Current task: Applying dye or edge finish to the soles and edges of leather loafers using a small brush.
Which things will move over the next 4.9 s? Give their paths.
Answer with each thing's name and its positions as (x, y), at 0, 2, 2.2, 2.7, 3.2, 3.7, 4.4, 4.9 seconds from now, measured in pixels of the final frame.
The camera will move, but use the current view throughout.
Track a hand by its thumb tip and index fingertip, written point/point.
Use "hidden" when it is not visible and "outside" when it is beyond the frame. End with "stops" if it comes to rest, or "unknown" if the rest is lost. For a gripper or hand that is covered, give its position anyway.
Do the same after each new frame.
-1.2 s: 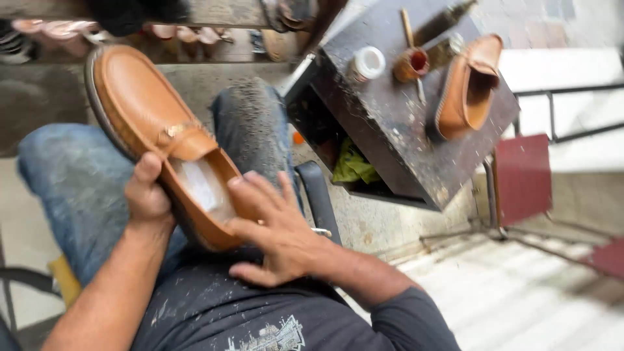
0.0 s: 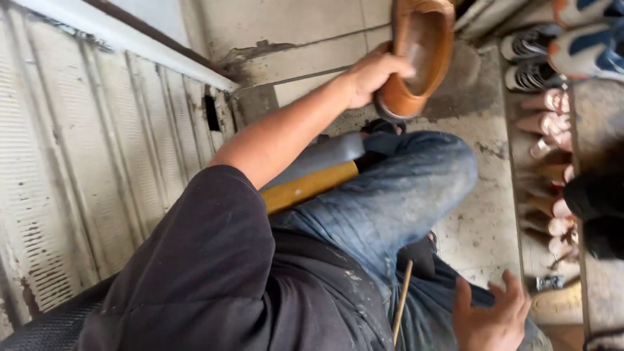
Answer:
tan leather loafer: (418, 51) hidden hidden (325, 120) (325, 120) hidden hidden hidden
tan leather loafer: hidden outside outside outside (530, 327) outside outside outside
long wooden-handled paintbrush: (402, 302) (402, 302) (402, 302) (390, 347) outside outside outside outside
right hand: (461, 276)/(509, 272) outside outside outside outside outside outside outside

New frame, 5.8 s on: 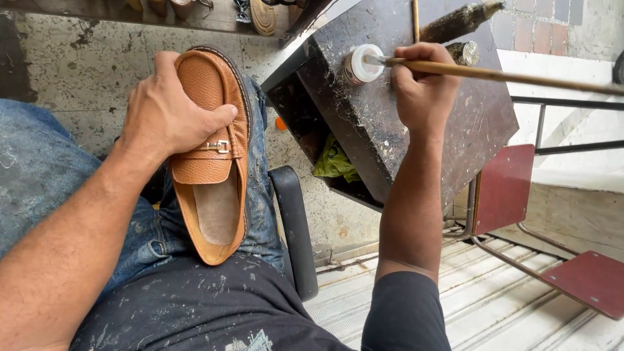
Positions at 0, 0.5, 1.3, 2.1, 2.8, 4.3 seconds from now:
long wooden-handled paintbrush: (497, 76) (481, 101) (440, 154) (353, 177) (344, 181) (347, 172)
left hand: (234, 108)/(177, 64) (233, 109)/(173, 64) (225, 108)/(181, 73) (226, 109)/(184, 76) (227, 109)/(185, 76) (228, 113)/(181, 67)
right hand: (396, 63)/(400, 56) (418, 76)/(436, 76) (402, 118)/(414, 123) (258, 119)/(268, 123) (250, 113)/(257, 121) (255, 115)/(263, 125)

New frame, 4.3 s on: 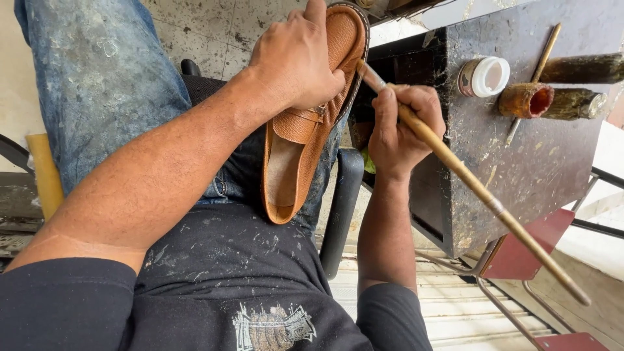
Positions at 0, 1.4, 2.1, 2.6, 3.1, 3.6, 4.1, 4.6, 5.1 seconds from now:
long wooden-handled paintbrush: (473, 182) (453, 191) outside outside (595, 141) (502, 165) (502, 125) (501, 144) (471, 166)
left hand: (342, 74)/(318, 9) (342, 73)/(316, 2) (339, 111)/outside (331, 104)/outside (328, 105)/outside (318, 98)/outside (321, 102)/(323, 2) (329, 107)/(331, 2) (315, 99)/outside
right hand: (388, 88)/(392, 102) (376, 80)/(385, 93) (555, 123)/(561, 115) (517, 83)/(530, 81) (549, 97)/(548, 107) (389, 129)/(404, 125) (377, 101)/(393, 96) (351, 115)/(353, 114) (362, 94)/(359, 101)

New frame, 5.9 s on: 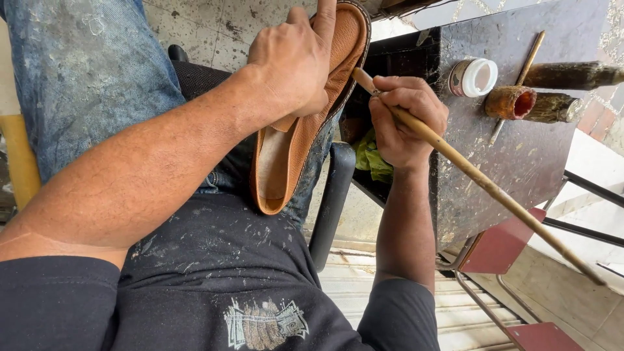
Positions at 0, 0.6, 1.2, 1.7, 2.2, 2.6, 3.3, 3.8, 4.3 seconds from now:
long wooden-handled paintbrush: (479, 177) (483, 162) (494, 123) (537, 169) (614, 158) (614, 147) (485, 166) (476, 168) (475, 175)
left hand: (312, 101)/(310, 15) (323, 99)/outside (321, 97)/outside (327, 102)/outside (317, 106)/outside (318, 108)/outside (319, 105)/(323, 5) stops
right hand: (377, 93)/(385, 100) (364, 110)/(370, 116) (346, 111)/(350, 112) (451, 122)/(463, 128) (509, 90)/(515, 82) (529, 95)/(547, 96) (386, 129)/(400, 129) (367, 122)/(380, 125) (367, 113)/(378, 122)

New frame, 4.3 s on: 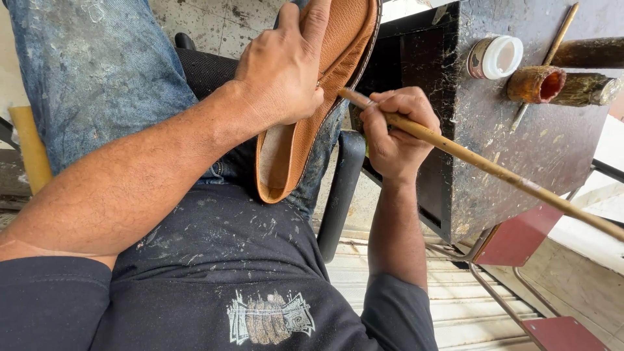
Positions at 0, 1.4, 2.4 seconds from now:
long wooden-handled paintbrush: (487, 165) (428, 175) (501, 167)
left hand: (321, 94)/outside (352, 46)/(310, 3) (346, 46)/outside
right hand: (371, 100)/(382, 109) (374, 70)/(380, 78) (370, 95)/(372, 104)

